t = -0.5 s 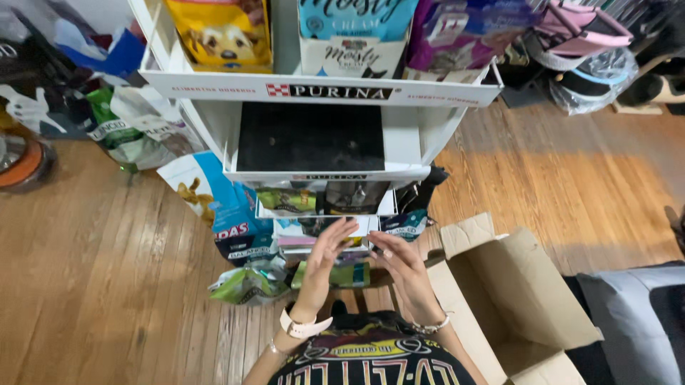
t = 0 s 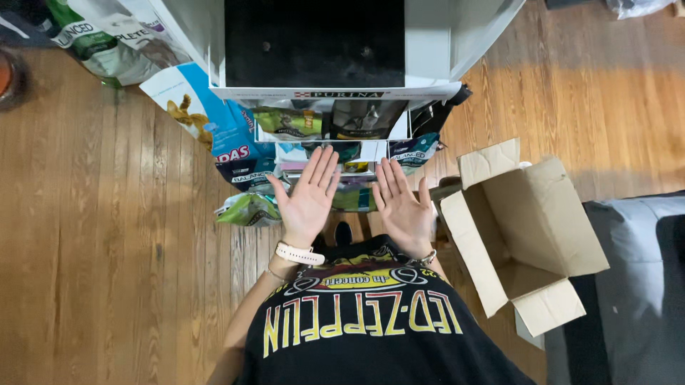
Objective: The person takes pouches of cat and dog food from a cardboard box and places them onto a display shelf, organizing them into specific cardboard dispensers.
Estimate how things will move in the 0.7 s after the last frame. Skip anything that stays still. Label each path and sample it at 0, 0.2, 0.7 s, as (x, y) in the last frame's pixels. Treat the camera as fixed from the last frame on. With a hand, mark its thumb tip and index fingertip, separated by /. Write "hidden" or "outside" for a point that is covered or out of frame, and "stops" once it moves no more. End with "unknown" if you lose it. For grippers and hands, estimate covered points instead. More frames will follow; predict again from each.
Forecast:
left hand: (265, 175)/(320, 147) (256, 174)/(312, 144) (253, 170)/(315, 138)
right hand: (426, 177)/(393, 159) (428, 177)/(393, 159) (440, 170)/(402, 145)

